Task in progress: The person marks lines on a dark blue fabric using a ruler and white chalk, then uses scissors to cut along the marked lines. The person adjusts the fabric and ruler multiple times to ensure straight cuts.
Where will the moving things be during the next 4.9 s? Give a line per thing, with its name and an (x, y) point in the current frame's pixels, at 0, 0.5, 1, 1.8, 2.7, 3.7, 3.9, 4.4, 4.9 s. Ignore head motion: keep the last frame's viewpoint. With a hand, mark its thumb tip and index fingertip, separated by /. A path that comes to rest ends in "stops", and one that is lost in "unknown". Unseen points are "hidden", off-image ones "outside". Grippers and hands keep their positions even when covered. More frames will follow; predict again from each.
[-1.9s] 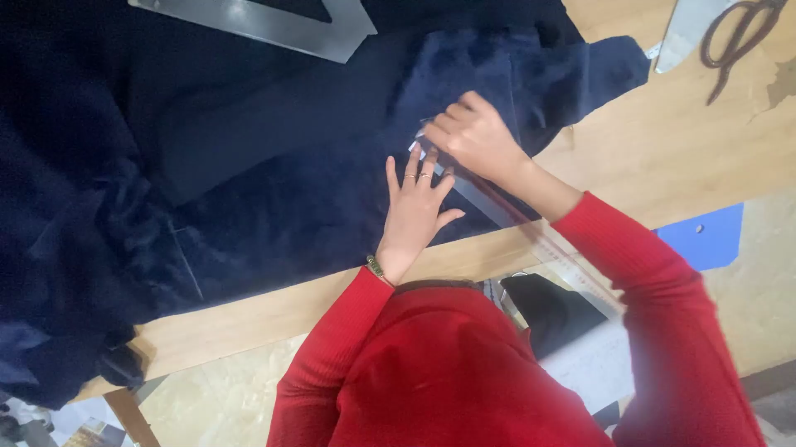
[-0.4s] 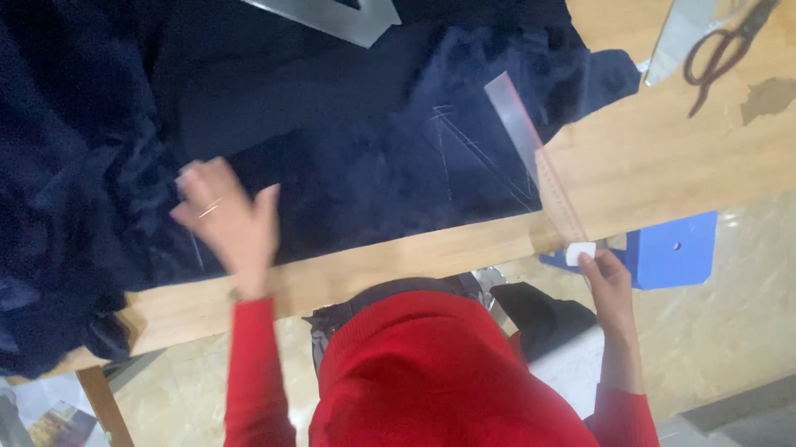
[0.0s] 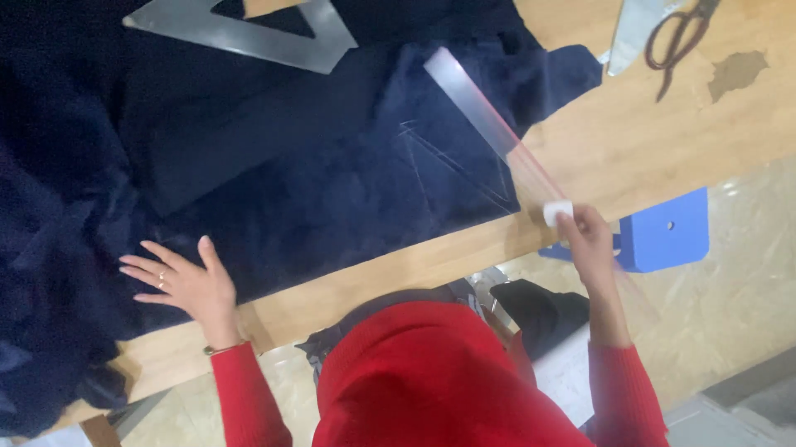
long clear ruler with red markings: (541, 189) (523, 125) stops
white tailor's chalk: (557, 212) (469, 158) (434, 158) (471, 177) (438, 154) (454, 137) (425, 131) (413, 131) (407, 105)
left hand: (202, 238)/(146, 242) (450, 212)/(438, 173) (448, 212)/(436, 176) (448, 214)/(437, 176) (447, 215)/(437, 176) (436, 196)/(421, 160) (425, 179)/(405, 144) stops
right hand: (558, 214)/(561, 213) (471, 159)/(472, 154) (436, 154)/(441, 157) (475, 173)/(481, 176) (439, 152)/(448, 154) (453, 129)/(451, 122) (424, 131)/(419, 107) (411, 129)/(405, 118) (400, 100)/(404, 93)

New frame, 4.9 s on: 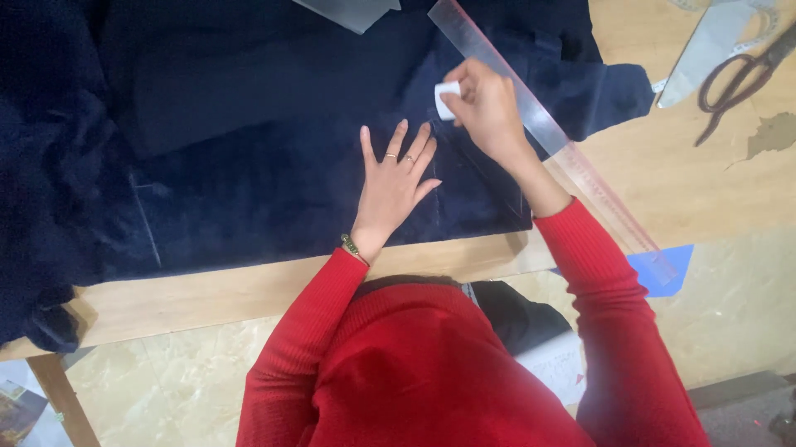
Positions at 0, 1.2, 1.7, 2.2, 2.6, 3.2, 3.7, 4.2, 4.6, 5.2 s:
white tailor's chalk: (448, 101) (467, 134) (459, 149) (492, 151) (472, 149) (452, 140) (446, 77) (465, 144) (464, 152) (513, 175)
left hand: (443, 180)/(435, 135) (448, 184)/(444, 148) (449, 182)/(447, 150) (452, 189)/(450, 156) (462, 199)/(461, 164) (449, 181)/(443, 148) (448, 183)/(441, 143) (463, 194)/(457, 160) (462, 191)/(457, 159) (469, 198)/(466, 163)
right hand: (442, 92)/(449, 87) (467, 134)/(462, 123) (460, 150)/(451, 138) (497, 155)/(486, 145) (475, 152)/(464, 141) (452, 140)/(450, 129) (446, 71)/(452, 66) (465, 144)/(463, 137) (469, 152)/(458, 147) (514, 181)/(509, 173)

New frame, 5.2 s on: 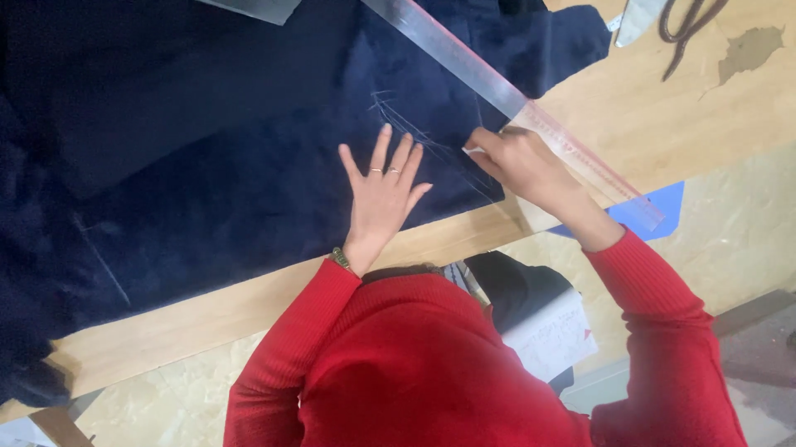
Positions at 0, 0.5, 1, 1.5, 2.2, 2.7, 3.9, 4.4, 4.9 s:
white tailor's chalk: (473, 150) (460, 151) (485, 163) (507, 189) (495, 190) (502, 195) (501, 201) (476, 158) (508, 186)
left hand: (433, 181)/(422, 146) (453, 191)/(449, 153) (472, 211)/(476, 171) (476, 213)/(476, 172) (481, 221)/(485, 184) (480, 236)/(490, 199) (479, 220)/(482, 180) (479, 212)/(475, 170) (482, 229)/(489, 191)
right hand: (475, 155)/(468, 149) (466, 157)/(464, 152) (483, 163)/(482, 155) (501, 193)/(504, 181) (492, 190)/(494, 185) (500, 193)/(501, 186) (511, 209)/(508, 204) (481, 158)/(478, 158) (509, 193)/(510, 179)

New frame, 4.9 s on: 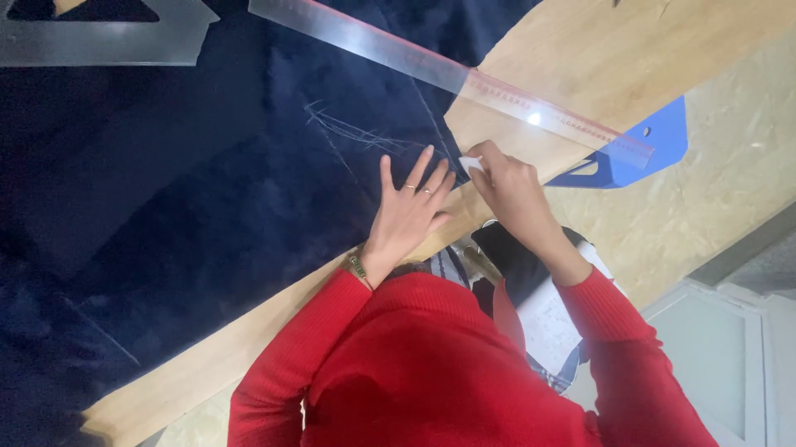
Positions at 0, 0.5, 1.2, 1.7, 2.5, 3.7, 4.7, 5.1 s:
white tailor's chalk: (471, 165) (484, 195) (483, 133) (422, 142) (441, 138) (494, 181) (446, 130) (348, 132)
left hand: (458, 214)/(455, 175) (454, 214)/(458, 176) (329, 272)/(298, 236) (429, 203)/(420, 159) (440, 198)/(432, 158) (448, 203)/(444, 161) (402, 224)/(394, 182) (383, 187)/(353, 150)
right hand: (475, 171)/(470, 158) (491, 205)/(487, 188) (491, 133)/(492, 126) (420, 142)/(423, 137) (445, 140)/(445, 136) (499, 185)/(503, 184) (446, 130)/(451, 126) (349, 131)/(335, 119)

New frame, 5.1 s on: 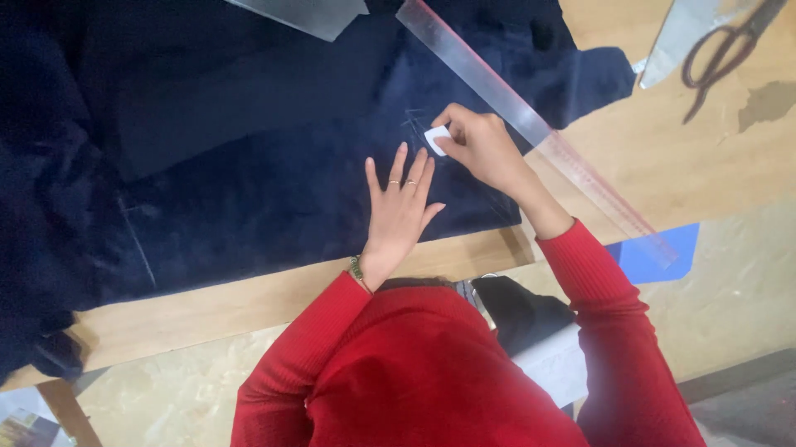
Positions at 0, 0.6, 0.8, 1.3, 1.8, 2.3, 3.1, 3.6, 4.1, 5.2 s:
white tailor's chalk: (438, 140) (414, 109) (421, 103) (431, 135) (463, 160) (442, 150) (492, 173) (482, 164) (512, 194) (580, 212)
left hand: (443, 199)/(432, 158) (448, 203)/(431, 158) (447, 200)/(431, 156) (443, 189)/(427, 150) (443, 191)/(429, 151) (453, 202)/(442, 160) (455, 200)/(442, 161) (482, 217)/(480, 173) (486, 213)/(481, 171) (465, 246)/(480, 197)
right hand: (438, 140)/(431, 126) (413, 109)/(417, 101) (418, 101)/(418, 93) (428, 136)/(421, 127) (471, 158)/(453, 149) (446, 154)/(432, 144) (497, 177)/(483, 163) (484, 167)/(479, 160) (514, 199)/(506, 190) (576, 211)/(582, 202)

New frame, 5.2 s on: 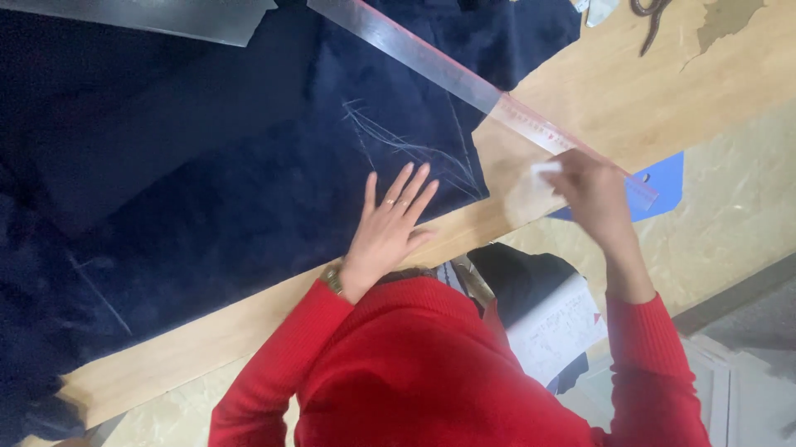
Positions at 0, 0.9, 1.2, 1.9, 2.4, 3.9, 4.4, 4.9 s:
long clear ruler with red markings: (493, 102) (457, 97) (347, 199) outside (218, 417) (235, 429) (233, 428) outside
white tailor's chalk: (546, 175) (540, 174) (396, 229) outside (237, 379) (66, 297) (108, 307) (282, 345)
left hand: (436, 233)/(440, 181) (227, 330)/(162, 328) (92, 398)/(74, 399) outside (177, 403)/(168, 392) (180, 390)/(164, 381) (183, 392)/(169, 384) outside
right hand: (542, 175)/(546, 164) (540, 178)/(534, 166) (394, 229)/(394, 224) outside (236, 377)/(233, 377) (81, 291)/(45, 305) (110, 302)/(95, 307) (277, 339)/(285, 341)

